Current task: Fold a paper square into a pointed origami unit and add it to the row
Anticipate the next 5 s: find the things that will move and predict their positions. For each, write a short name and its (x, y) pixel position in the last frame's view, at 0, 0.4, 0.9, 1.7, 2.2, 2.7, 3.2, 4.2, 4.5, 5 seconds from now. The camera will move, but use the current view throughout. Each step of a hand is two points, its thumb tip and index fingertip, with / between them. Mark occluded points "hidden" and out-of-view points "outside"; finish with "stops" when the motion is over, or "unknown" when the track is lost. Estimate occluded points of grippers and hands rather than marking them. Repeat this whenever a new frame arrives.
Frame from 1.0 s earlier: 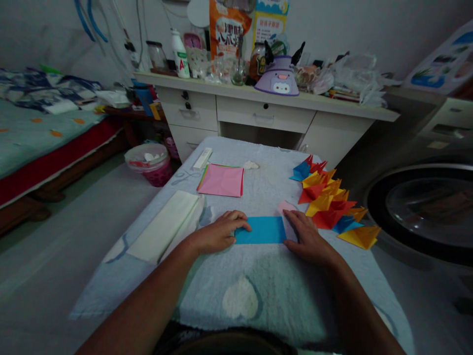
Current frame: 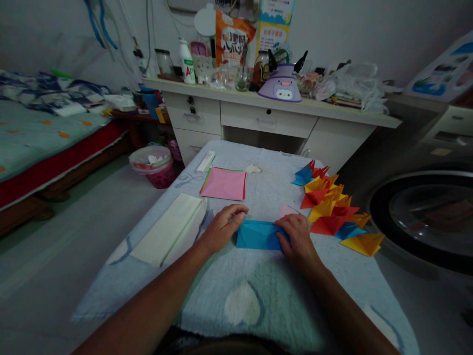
blue origami paper square: (262, 235) (261, 224) (260, 229) (262, 211) (269, 218) (266, 224) (263, 226) (263, 220) (263, 225) (263, 228)
left hand: (244, 214)/(248, 212) (243, 212)/(243, 205) (240, 220)/(242, 203) (241, 218)/(244, 205) (242, 225)/(248, 202) (250, 232)/(253, 213) (250, 230)/(247, 226) (250, 219)/(248, 215) (251, 218)/(248, 223) (249, 217)/(246, 220)
right hand: (279, 232)/(272, 224) (284, 233)/(277, 232) (284, 238)/(274, 241) (283, 232)/(275, 217) (294, 229)/(290, 223) (292, 229)/(291, 228) (287, 236)/(285, 232) (285, 230)/(292, 211) (288, 230)/(285, 216) (291, 224)/(289, 230)

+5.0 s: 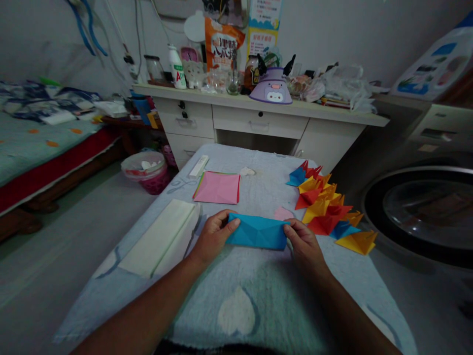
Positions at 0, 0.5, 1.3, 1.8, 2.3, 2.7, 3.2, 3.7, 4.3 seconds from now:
left hand: (242, 221)/(239, 224) (240, 219)/(236, 223) (239, 219)/(236, 222) (238, 222)/(240, 223) (239, 226)/(240, 229) (239, 226)/(240, 223) (245, 235)/(243, 235) (248, 249)/(243, 235) (233, 246)/(242, 239)
right hand: (284, 226)/(283, 233) (284, 226)/(285, 234) (284, 225)/(284, 233) (279, 226)/(279, 227) (281, 229)/(280, 231) (277, 228)/(276, 225) (264, 235)/(269, 230) (255, 244)/(270, 230) (282, 245)/(289, 227)

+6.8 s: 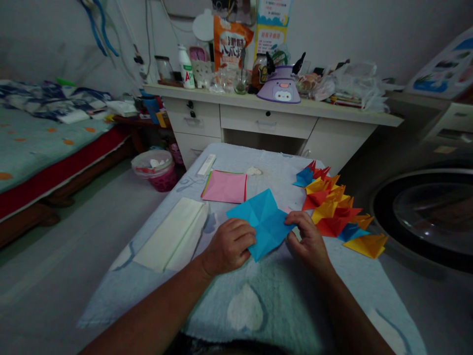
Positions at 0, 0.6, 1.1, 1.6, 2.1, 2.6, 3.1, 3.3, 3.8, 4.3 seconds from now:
left hand: (249, 244)/(255, 246) (255, 255)/(258, 253) (243, 247)/(252, 241) (245, 248)/(255, 244) (248, 239)/(248, 240) (246, 235)/(249, 219) (245, 235)/(249, 215) (245, 234)/(250, 213) (247, 234)/(253, 215) (251, 236)/(252, 207)
right hand: (290, 231)/(286, 225) (283, 246)/(272, 232) (283, 245)/(272, 236) (278, 248)/(264, 236) (279, 239)/(273, 238) (279, 232)/(280, 234) (278, 235)/(279, 224) (278, 235)/(276, 228) (278, 235)/(276, 225) (276, 236)/(277, 222)

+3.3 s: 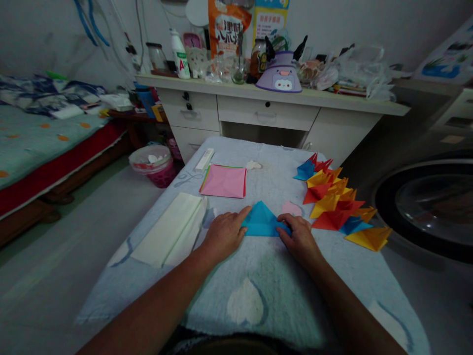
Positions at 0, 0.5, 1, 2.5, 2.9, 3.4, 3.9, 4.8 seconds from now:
blue origami paper square: (262, 221) (262, 221) (264, 223) (266, 236) (266, 236) (268, 239) (266, 235) (259, 220)
left hand: (245, 229)/(250, 208) (247, 229)/(253, 209) (251, 230)/(251, 202) (258, 228)/(254, 238) (258, 228)/(253, 238) (261, 231)/(258, 240) (258, 227)/(254, 234) (249, 214)/(249, 216)
right hand: (278, 229)/(276, 222) (278, 229)/(276, 219) (276, 230)/(277, 216) (276, 228)/(277, 236) (275, 228)/(277, 237) (274, 230)/(276, 236) (274, 229)/(275, 233) (273, 229)/(267, 223)

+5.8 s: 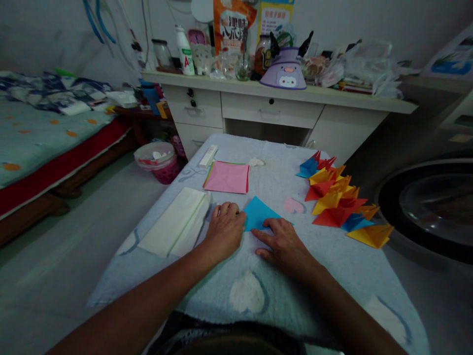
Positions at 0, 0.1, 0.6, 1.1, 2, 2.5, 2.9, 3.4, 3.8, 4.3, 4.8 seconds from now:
left hand: (243, 226)/(243, 223) (240, 226)/(239, 221) (239, 238)/(248, 228) (236, 249)/(235, 236) (228, 246)/(226, 242) (247, 232)/(245, 214) (251, 224)/(248, 223) (250, 222)/(242, 196) (238, 206)/(233, 186) (237, 209)/(232, 184) (229, 224)/(248, 212)
right hand: (256, 251)/(252, 232) (256, 251)/(252, 232) (251, 258)/(249, 230) (260, 254)/(257, 230) (293, 247)/(293, 226) (278, 223)/(280, 200) (278, 223)/(272, 213) (282, 233)/(274, 228) (278, 235)/(267, 221) (277, 225)/(266, 220) (278, 226)/(268, 223)

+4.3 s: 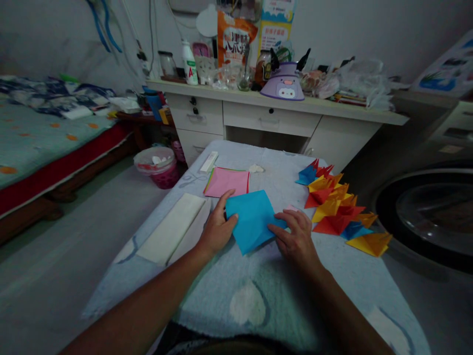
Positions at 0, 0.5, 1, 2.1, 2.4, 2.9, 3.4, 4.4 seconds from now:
blue origami paper square: (253, 221) (255, 227) (256, 225) (259, 221) (258, 221) (260, 221) (263, 226) (270, 244)
left hand: (237, 216)/(232, 191) (229, 231)/(248, 219) (239, 234)/(249, 233) (245, 224)/(245, 209) (244, 223)/(243, 212) (246, 226)/(244, 218) (254, 225)/(245, 235) (258, 240)/(254, 243)
right hand: (277, 233)/(266, 227) (278, 233)/(268, 231) (277, 238)/(267, 227) (271, 227)/(276, 225) (271, 226)/(276, 222) (271, 228)/(274, 216) (273, 225)/(272, 231) (276, 229)/(276, 235)

